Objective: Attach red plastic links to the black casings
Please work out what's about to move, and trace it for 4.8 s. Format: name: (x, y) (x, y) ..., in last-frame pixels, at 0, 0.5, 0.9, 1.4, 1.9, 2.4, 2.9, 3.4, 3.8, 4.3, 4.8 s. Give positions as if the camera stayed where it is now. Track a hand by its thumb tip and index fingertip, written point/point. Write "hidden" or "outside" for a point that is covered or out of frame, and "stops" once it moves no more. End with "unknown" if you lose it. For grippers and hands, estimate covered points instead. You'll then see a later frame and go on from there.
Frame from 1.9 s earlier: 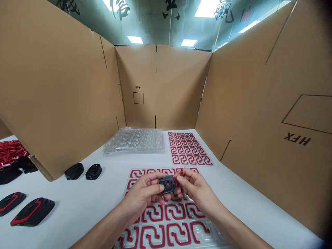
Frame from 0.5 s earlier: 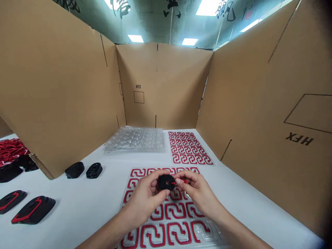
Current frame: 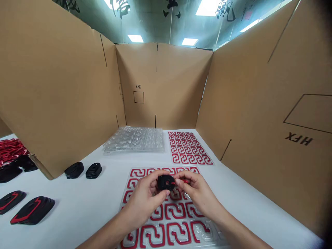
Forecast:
black plastic casing: (165, 183) (164, 181) (163, 181) (163, 183) (162, 182) (154, 184) (158, 189) (155, 190) (157, 193) stops
red plastic link: (183, 181) (180, 179) (176, 176) (175, 175) (180, 175) (169, 182) (168, 182) (169, 188) (172, 193) (172, 197) (167, 188)
left hand: (170, 193)/(170, 175) (168, 189)/(168, 173) (170, 186)/(164, 176) (167, 181)/(163, 174) (165, 181)/(165, 173) (162, 171)/(162, 177) (170, 184)/(169, 188) (166, 176)/(166, 185) (169, 181)/(167, 190) (170, 185)/(169, 193) (167, 178)/(167, 188)
right hand: (173, 180)/(173, 182) (172, 182)/(171, 184) (174, 181)/(172, 183) (179, 177)/(173, 179) (181, 178)/(175, 181) (172, 183)/(175, 189) (171, 190)/(172, 191) (178, 179)/(171, 180) (176, 183)/(168, 177) (173, 185)/(165, 182) (176, 182)/(173, 185)

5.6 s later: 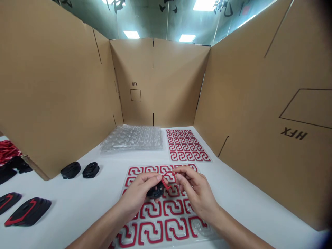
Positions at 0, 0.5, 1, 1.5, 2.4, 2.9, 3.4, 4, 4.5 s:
black plastic casing: (155, 190) (158, 192) (157, 189) (158, 194) (161, 199) (159, 198) (158, 189) (158, 186) (160, 186)
red plastic link: (168, 181) (169, 180) (166, 173) (166, 177) (172, 182) (172, 183) (210, 217) (213, 221) (219, 220)
left hand: (164, 175)/(167, 185) (167, 181)/(169, 188) (165, 176)/(167, 185) (168, 182)/(168, 191) (170, 188)/(170, 196) (168, 182)/(167, 192) (168, 184)/(167, 187) (166, 186)/(166, 181) (166, 185)/(164, 176)
right hand: (177, 175)/(172, 174) (178, 174)/(171, 171) (172, 177)/(172, 182) (172, 176)/(172, 180) (180, 180)/(176, 181) (179, 178)/(176, 178) (200, 213)/(198, 213) (210, 213)/(209, 217) (201, 200)/(199, 203)

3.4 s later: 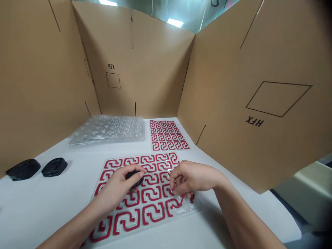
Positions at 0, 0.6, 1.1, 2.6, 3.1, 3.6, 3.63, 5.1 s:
black plastic casing: (135, 178) (136, 176) (138, 176) (102, 153) (72, 163) stops
red plastic link: (184, 197) (187, 199) (191, 196) stops
left hand: (147, 172)/(146, 175) (145, 174)/(146, 170) (145, 173)/(144, 165) (105, 155)/(101, 154) (115, 157)/(118, 155) (147, 178)/(149, 174) (147, 178)/(149, 175) (124, 175)/(130, 173)
right hand: (176, 195)/(174, 195) (185, 193)/(184, 197) (178, 183)/(176, 186) (147, 171)/(145, 170) (148, 171)/(144, 176) (157, 166)/(153, 168) (157, 166)/(153, 168) (168, 160)/(166, 164)

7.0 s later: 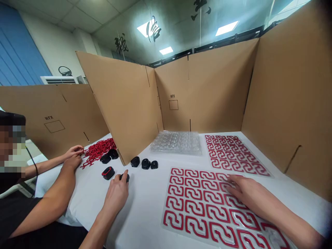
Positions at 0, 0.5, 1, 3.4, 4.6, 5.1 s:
stack of red-trimmed black casings: (125, 178) (156, 190) (152, 196) stops
left hand: (124, 181)/(125, 171) (155, 196)/(159, 180) (120, 171)/(115, 163) (157, 166)/(155, 165) (147, 160)/(146, 160) (147, 163)/(148, 159)

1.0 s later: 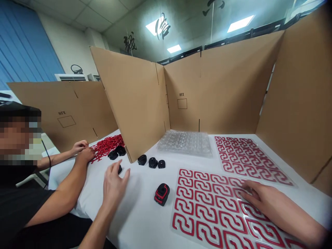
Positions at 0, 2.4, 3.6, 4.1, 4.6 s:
left hand: (129, 169)/(123, 161) (165, 166)/(163, 165) (155, 160)/(154, 159) (155, 162)/(155, 158) (159, 165)/(157, 161)

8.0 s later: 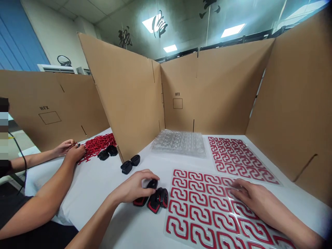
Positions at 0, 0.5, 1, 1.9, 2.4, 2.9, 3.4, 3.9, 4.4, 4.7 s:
stack of red-trimmed black casings: (155, 202) (155, 202) (155, 202) (155, 202) (155, 202) (155, 202) (155, 202) (155, 202) (157, 215) (147, 209)
stack of red-trimmed black casings: (140, 200) (140, 200) (140, 200) (142, 195) (138, 196) (138, 200) (140, 197) (144, 202) (157, 195) (159, 197)
black casing with red trim: (152, 185) (139, 221) (141, 215) (138, 219) (134, 216) (134, 218) (136, 218) (140, 218) (143, 220) (140, 224)
black casing with red trim: (164, 198) (164, 198) (164, 198) (155, 194) (159, 198) (159, 217) (156, 213) (163, 202) (179, 203) (198, 205)
left hand: (154, 189)/(160, 181) (138, 224)/(142, 207) (141, 216)/(146, 207) (152, 203)/(155, 186) (143, 216)/(147, 184) (142, 210)/(150, 188) (146, 232)/(153, 190) (152, 237)/(159, 191) (152, 232)/(161, 192) (191, 198)/(197, 190)

